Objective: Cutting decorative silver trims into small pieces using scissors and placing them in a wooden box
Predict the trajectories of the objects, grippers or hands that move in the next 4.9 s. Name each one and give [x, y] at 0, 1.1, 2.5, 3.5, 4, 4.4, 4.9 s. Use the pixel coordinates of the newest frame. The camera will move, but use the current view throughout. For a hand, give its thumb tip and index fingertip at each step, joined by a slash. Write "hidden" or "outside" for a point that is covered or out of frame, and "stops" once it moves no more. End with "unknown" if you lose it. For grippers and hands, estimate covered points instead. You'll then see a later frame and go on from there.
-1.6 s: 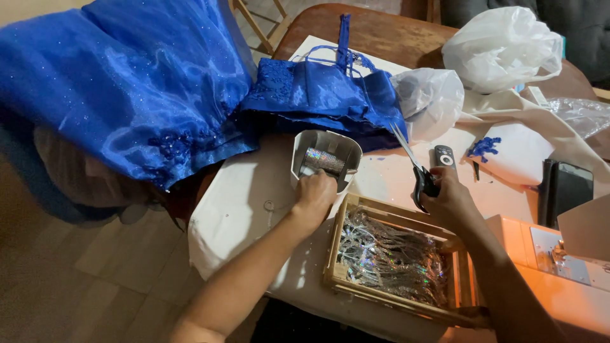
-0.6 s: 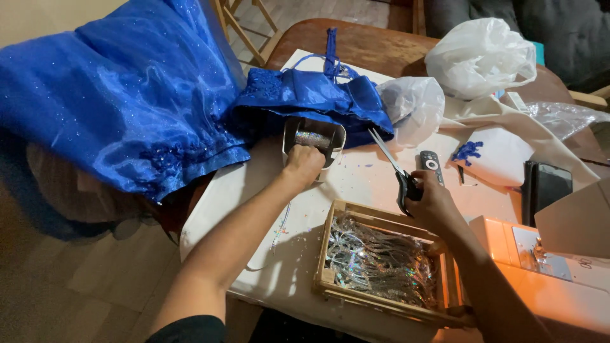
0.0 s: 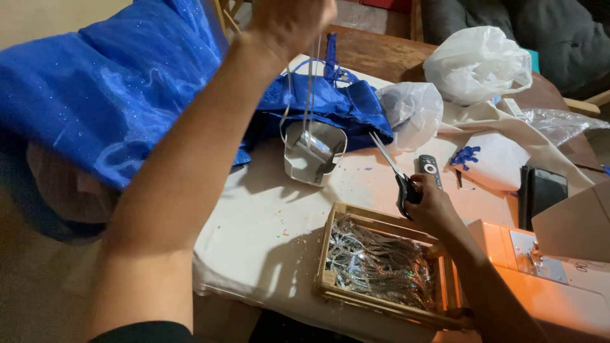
black spool of silver trim: [315, 147] [314, 155] [314, 155] [310, 146] [320, 159] stops
long silver trim strand: [307, 88] [289, 209] [264, 206] [295, 187] [274, 227] [278, 233] [275, 229]
left hand: [325, 47]/[315, 46] [316, 165]/[316, 175] [306, 202]/[303, 194] [310, 48]/[301, 66] [275, 161]/[268, 162] [318, 204]/[307, 204] [341, 122]/[343, 123]

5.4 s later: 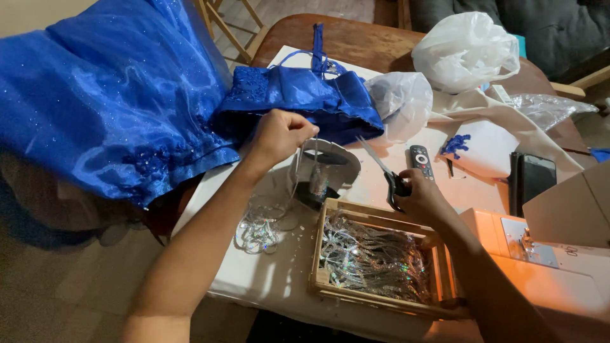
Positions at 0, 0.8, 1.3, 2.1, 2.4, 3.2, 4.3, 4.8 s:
black spool of silver trim: [319, 177] [323, 175] [316, 172] [307, 154] [307, 155] [311, 151] [312, 155] [315, 169]
white plastic tub: [326, 169] [316, 173] [310, 170] [307, 162] stops
long silver trim strand: [261, 229] [270, 228] [274, 232] [276, 227] [272, 225] [272, 214] [282, 236] [272, 223]
left hand: [313, 131]/[315, 133] [295, 175]/[289, 183] [291, 179]/[285, 186] [285, 169]/[282, 176] [291, 166]/[286, 176] outside [310, 182]/[304, 188] outside
right hand: [387, 201]/[399, 179] [307, 176]/[306, 146] [311, 159]/[317, 148] [312, 164]/[322, 152] [323, 150]/[328, 140] [369, 193]/[380, 182] [323, 178]/[327, 145] [331, 175]/[341, 136]

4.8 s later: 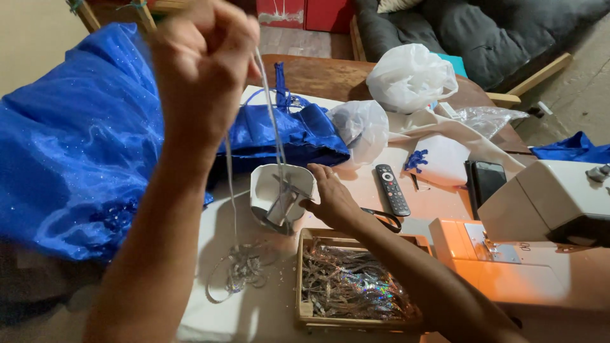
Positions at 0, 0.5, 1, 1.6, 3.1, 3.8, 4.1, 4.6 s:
black spool of silver trim: [284, 203] [283, 197] [276, 199] [272, 173] [282, 189] stops
long silver trim strand: [243, 265] [237, 264] [263, 267] [262, 266] [239, 271] [256, 281] [252, 271] [246, 269]
left hand: [249, 19]/[258, 48] [246, 137]/[249, 148] [269, 223]/[250, 223] [269, 220]/[271, 224] [258, 177]/[264, 181] [288, 234]/[278, 232] [280, 201]/[281, 204] [274, 128]/[275, 133]
right hand: [303, 204]/[308, 167] [304, 199]/[309, 176] [284, 185]/[282, 173] [292, 175]/[294, 162] [300, 192]/[312, 176] [291, 203]/[308, 194] [290, 203]/[309, 198] [294, 182]/[311, 192]

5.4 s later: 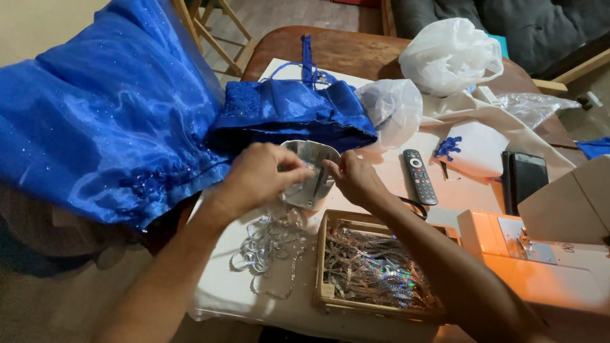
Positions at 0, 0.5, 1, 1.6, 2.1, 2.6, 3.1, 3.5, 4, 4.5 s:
black spool of silver trim: [307, 171] [303, 168] [291, 165] [289, 157] [287, 158] [287, 160] [289, 161] [295, 161] stops
white plastic tub: [310, 174] [307, 168] [293, 167] [294, 159] [294, 158] [294, 161] stops
long silver trim strand: [271, 245] [278, 251] [283, 251] [287, 244] [285, 244] [277, 242] [273, 244] [285, 244] [281, 243] [276, 237]
left hand: [309, 176]/[305, 178] [295, 196]/[297, 194] [284, 193]/[289, 199] [287, 183]/[286, 183] [284, 177]/[286, 182] [286, 175]/[276, 167] [293, 134]/[294, 146] [312, 5]/[318, 18] [292, 132]/[293, 141] [271, 145]/[285, 153]
right hand: [325, 161]/[341, 171] [319, 169]/[335, 171] [311, 181]/[321, 171] [317, 174]/[320, 163] [316, 173]/[319, 161] [316, 172]/[318, 162] [320, 167]/[323, 155] [335, 157]/[335, 147] [337, 159]/[341, 146] [323, 162]/[321, 148]

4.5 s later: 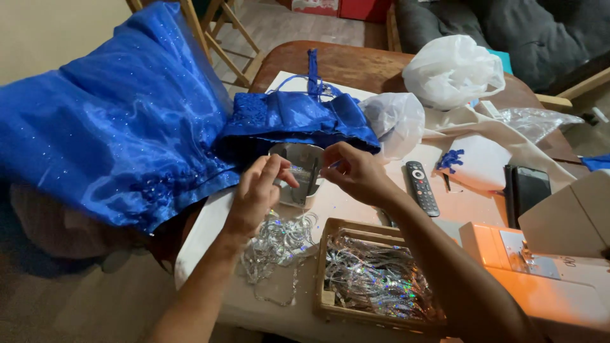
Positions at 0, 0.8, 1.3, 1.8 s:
long silver trim strand: [278, 244] [296, 241] [286, 235] [276, 242]
left hand: [276, 155]/[289, 163] [281, 157]/[304, 165] [346, 252]/[346, 255] [345, 243]/[345, 242]
right hand: [326, 172]/[324, 159] [312, 227]/[312, 232] [435, 252]/[433, 255] [463, 253]/[459, 253]

